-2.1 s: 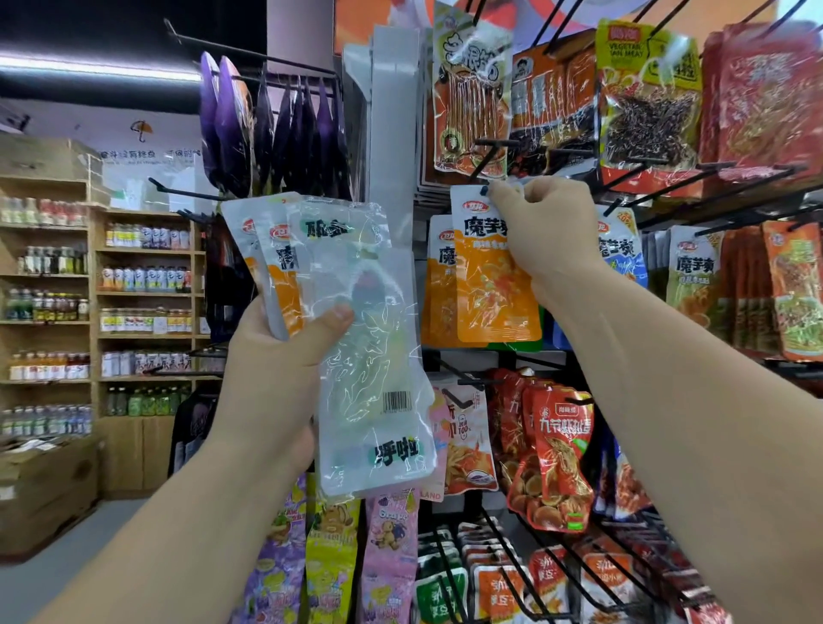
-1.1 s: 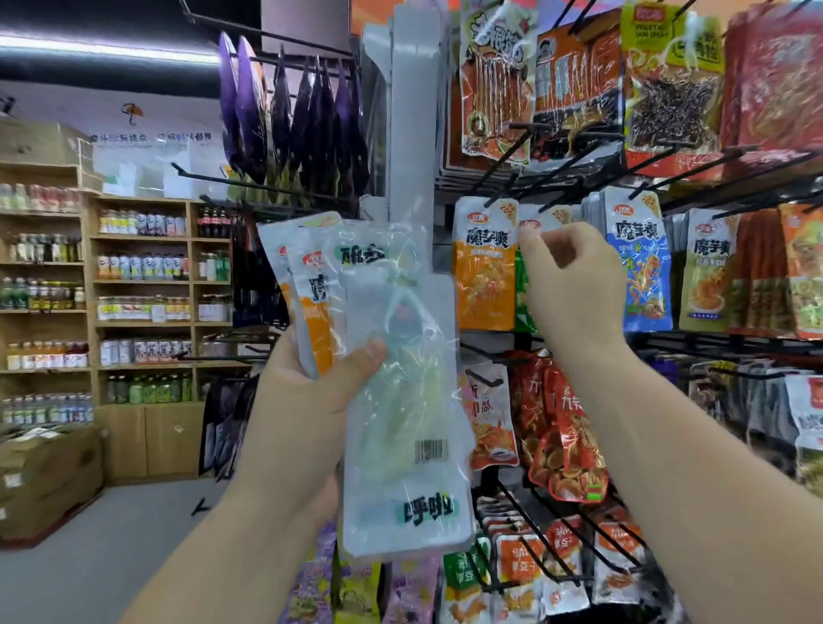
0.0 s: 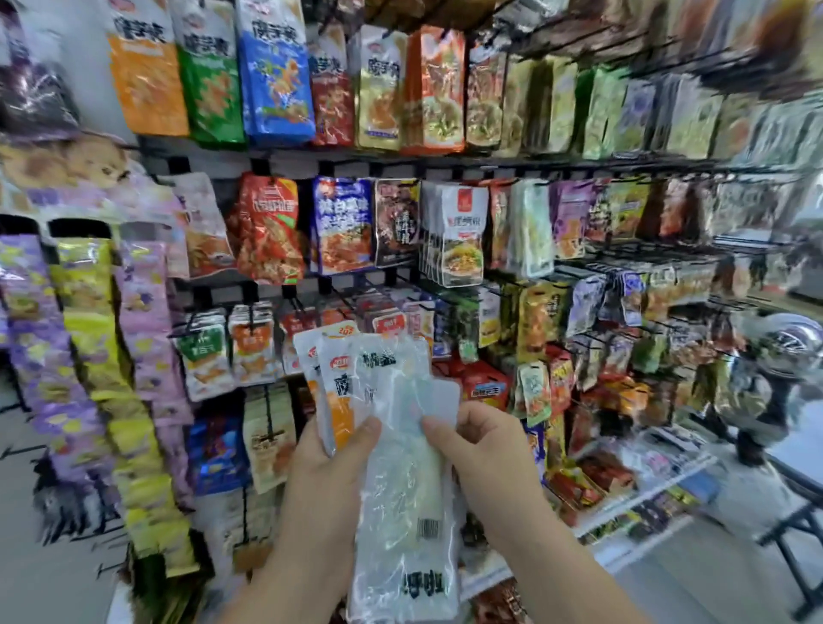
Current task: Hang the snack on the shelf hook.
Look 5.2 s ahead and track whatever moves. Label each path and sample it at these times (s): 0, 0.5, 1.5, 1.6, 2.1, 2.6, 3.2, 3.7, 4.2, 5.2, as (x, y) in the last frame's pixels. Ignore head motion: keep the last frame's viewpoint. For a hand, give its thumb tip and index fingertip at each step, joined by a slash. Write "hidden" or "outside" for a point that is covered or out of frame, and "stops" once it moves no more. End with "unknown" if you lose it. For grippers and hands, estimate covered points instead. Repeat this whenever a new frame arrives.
translucent white and green snack packet: (409, 499) (532, 477) (652, 410) (650, 401) (616, 374) (588, 254) (555, 230) (537, 230) (570, 225) (570, 225)
translucent white and green snack packet: hidden hidden hidden hidden (577, 341) (567, 302) (576, 288) (568, 288) (583, 300) (614, 322)
bunch of orange and white snack packets: (366, 444) (488, 430) (617, 392) (624, 388) (564, 343) (557, 305) (568, 290) (559, 291) (574, 303) (577, 359)
left hand: (376, 413)/(365, 395) (506, 398)/(474, 376) (614, 368)/(597, 354) (617, 364)/(605, 351) (569, 321)/(545, 310) (559, 272)/(514, 268) (563, 271)/(553, 260) (554, 273)/(544, 261) (569, 284)/(560, 274) (574, 324)/(552, 325)
right hand: (420, 411)/(431, 438) (535, 404)/(564, 440) (638, 352)/(615, 376) (621, 371)/(627, 382) (587, 327)/(589, 344) (590, 212)/(589, 229) (559, 186)/(562, 204) (539, 191)/(550, 214) (589, 239)/(586, 235) (617, 314)/(613, 310)

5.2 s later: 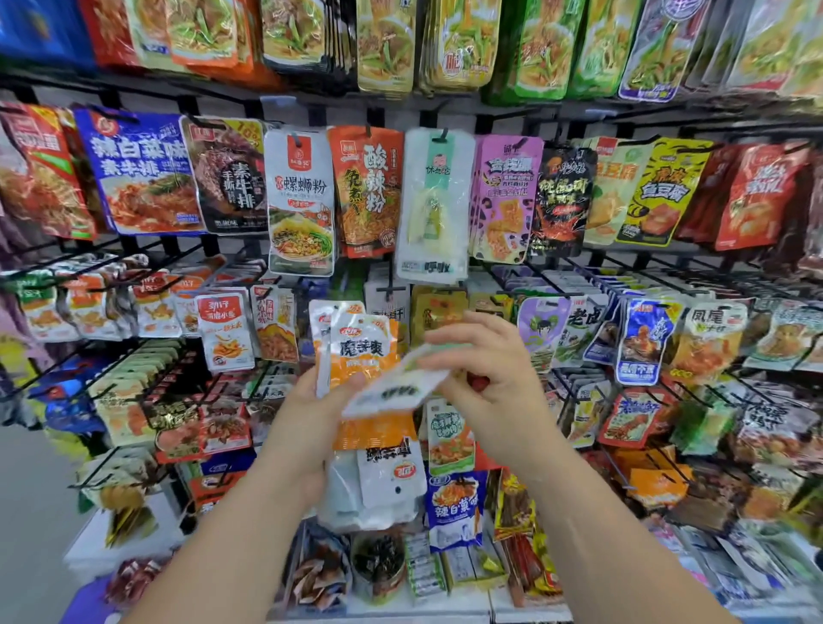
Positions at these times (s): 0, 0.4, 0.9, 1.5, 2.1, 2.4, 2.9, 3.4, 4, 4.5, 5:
translucent white and green snack packet: (409, 380) (412, 416) (426, 388) (453, 239) (440, 212) stops
orange konjac snack packet: (366, 373) (367, 386) (365, 359) (334, 314) (317, 296) (323, 308) (330, 316) (342, 317) (407, 383) (381, 434) outside
orange konjac snack packet: hidden hidden hidden hidden hidden hidden hidden hidden hidden (341, 425) outside
bunch of orange and white snack packets: (368, 418) (372, 438) (363, 401) (336, 340) (321, 319) (327, 331) (334, 338) (345, 342) (366, 400) (332, 471) outside
left hand: (375, 363)/(366, 356) (383, 405)/(384, 385) (389, 370)/(371, 342) (343, 309)/(329, 286) (326, 294)/(314, 271) (331, 307)/(320, 282) (341, 316)/(328, 294) (349, 314)/(335, 288) (410, 394)/(386, 356) (351, 434)/(327, 398) outside
right hand: (426, 367)/(414, 359) (444, 410)/(416, 403) (480, 335)/(469, 336) (458, 169)/(457, 178) (463, 134)/(473, 160) (434, 179)/(471, 135) (415, 209)/(423, 163) (419, 211)/(429, 170) (397, 359)/(434, 321) (377, 403)/(376, 373) outside/(5, 438)

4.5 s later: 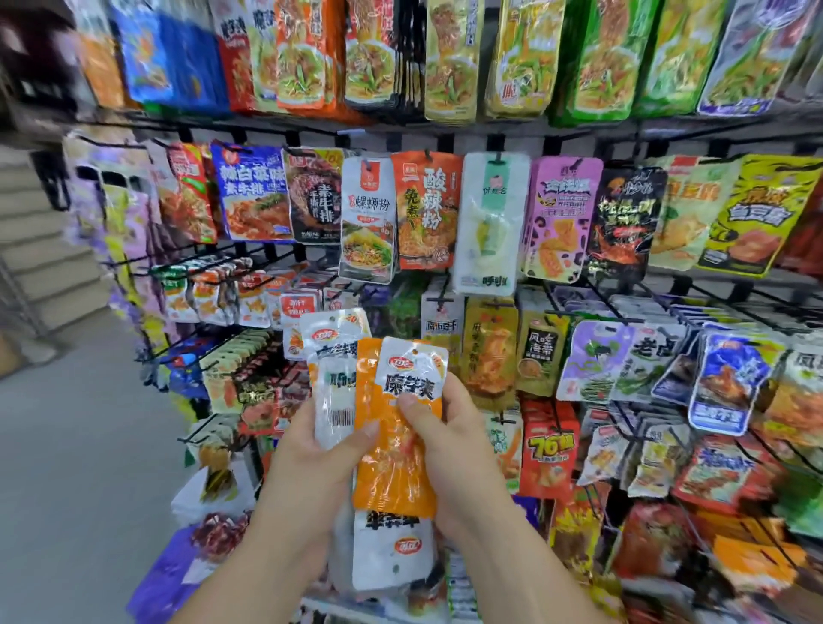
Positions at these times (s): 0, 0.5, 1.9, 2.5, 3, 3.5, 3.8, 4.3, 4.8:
orange konjac snack packet: (403, 427) (112, 435) (12, 187) (17, 51) (38, 25) (32, 23) (37, 24) (43, 22) (69, 39)
orange konjac snack packet: (368, 412) (58, 420) outside outside outside outside outside outside outside
bunch of orange and white snack packets: (355, 450) (44, 460) outside outside outside outside stops
left hand: (375, 421)/(359, 387) (69, 417)/(68, 387) outside outside outside outside outside outside outside
right hand: (402, 398)/(405, 372) (126, 402)/(132, 379) (23, 164)/(15, 146) (4, 4)/(8, 18) outside outside outside outside outside/(58, 13)

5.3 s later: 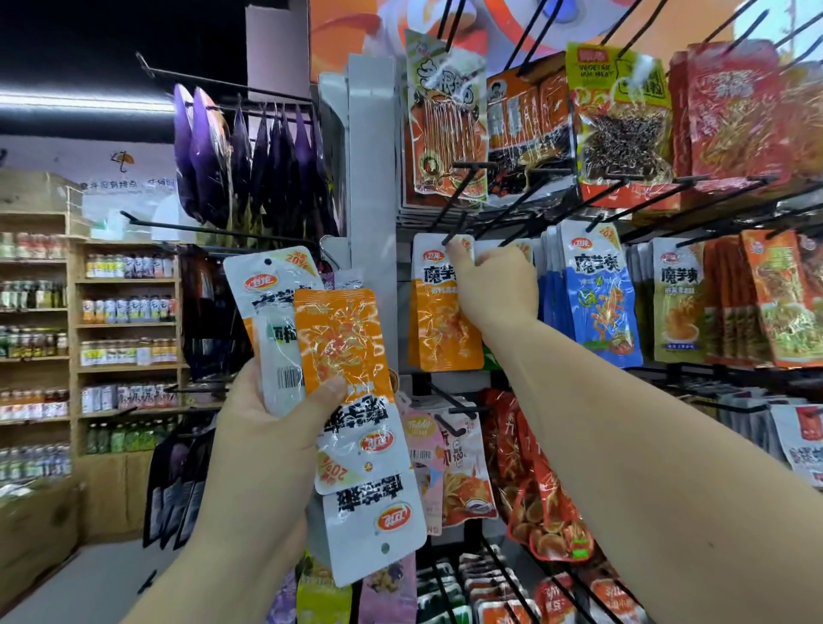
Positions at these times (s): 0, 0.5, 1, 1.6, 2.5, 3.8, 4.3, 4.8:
orange konjac snack packet: (446, 302) (430, 314) stops
orange konjac snack packet: (350, 389) (355, 421) (341, 414) (334, 409) (413, 473) (486, 292) (483, 294) (467, 310)
orange konjac snack packet: hidden (386, 516) (384, 480) (344, 497) (354, 412) (357, 406) (347, 409) (344, 408)
bunch of orange and white snack packets: (329, 412) (344, 437) (332, 433) (307, 431) (315, 401) (319, 384) (309, 388) (304, 386)
left hand: (338, 374)/(324, 343) (353, 395)/(338, 362) (369, 420)/(335, 367) (344, 428)/(320, 352) (337, 386)/(311, 339) (342, 375)/(314, 332) (332, 381)/(305, 337) (331, 378)/(303, 333)
right hand: (458, 235)/(472, 289) (368, 336)/(408, 304) (375, 358)/(402, 373) (357, 390)/(346, 294) (385, 407)/(478, 394) (480, 205)/(503, 253) (473, 198)/(508, 242) (465, 223)/(497, 262)

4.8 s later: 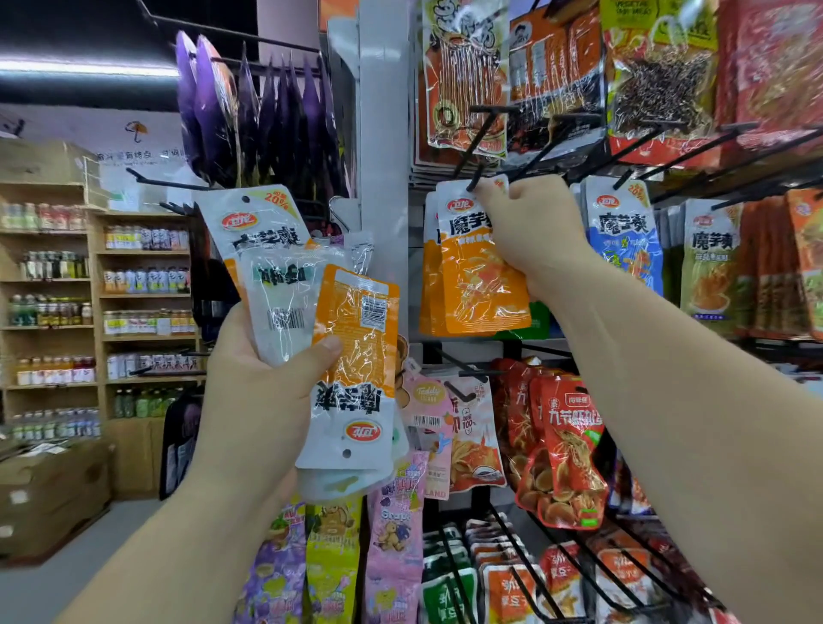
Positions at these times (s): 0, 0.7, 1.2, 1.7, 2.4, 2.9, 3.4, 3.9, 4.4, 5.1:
orange konjac snack packet: (481, 256) (438, 261) (440, 267) (440, 267) (440, 267) (440, 267) (440, 267) hidden hidden hidden
orange konjac snack packet: (351, 369) (360, 380) (357, 404) (355, 427) (498, 273) (474, 243) (468, 262) (457, 275) stops
translucent white and green snack packet: hidden hidden hidden (289, 407) (349, 382) (348, 377) (349, 376) (336, 393) (315, 585) outside
bunch of orange and white snack packets: (310, 345) (318, 355) (299, 376) (281, 397) (337, 359) (336, 353) (341, 352) (329, 368) (312, 546) outside
right hand: (482, 180)/(515, 222) (473, 197)/(515, 231) unknown

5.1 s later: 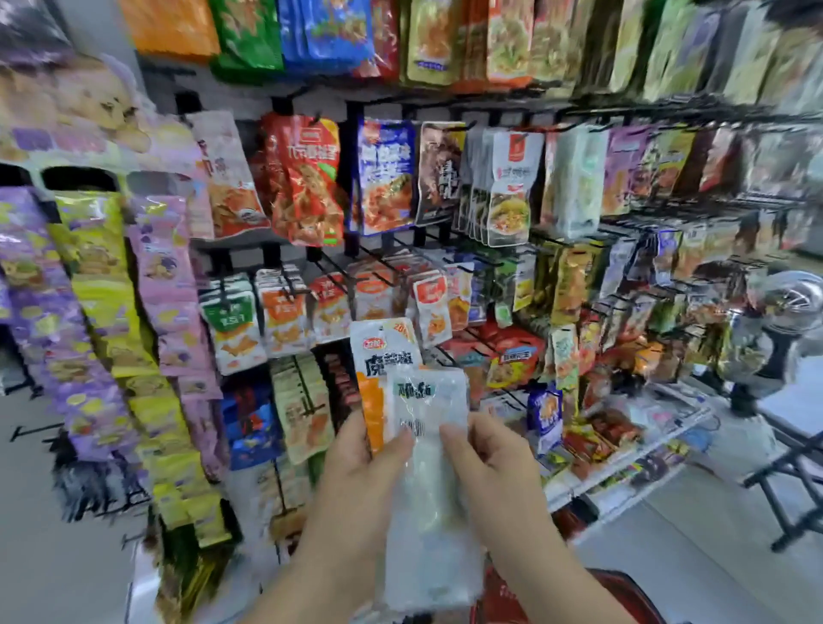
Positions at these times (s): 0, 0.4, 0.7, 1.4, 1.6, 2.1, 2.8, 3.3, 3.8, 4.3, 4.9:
translucent white and green snack packet: (428, 486) (703, 548) (710, 513) (680, 410) (687, 411) (674, 380) (626, 217) (595, 185) (590, 184) (585, 183) (597, 176)
bunch of orange and white snack packets: (392, 444) (639, 490) (654, 473) (647, 432) (677, 434) (658, 389) (573, 267) (562, 257) (564, 261) (561, 262) (570, 260)
left hand: (409, 435)/(415, 409) (661, 483)/(651, 455) (677, 466)/(670, 440) (643, 404)/(638, 395) (669, 409)/(666, 392) (661, 379)/(653, 355) (572, 239)/(551, 229) (554, 238)/(552, 225) (556, 244)/(559, 230) (553, 247)/(557, 234) (562, 244)/(566, 231)
right hand: (440, 420)/(449, 455) (679, 484)/(677, 474) (702, 468)/(699, 459) (713, 426)/(687, 413) (729, 419)/(691, 410) (664, 337)/(659, 343) (640, 175)/(632, 185) (612, 138)/(614, 155) (590, 154)/(615, 143) (572, 194)/(577, 164) (591, 184)/(586, 165)

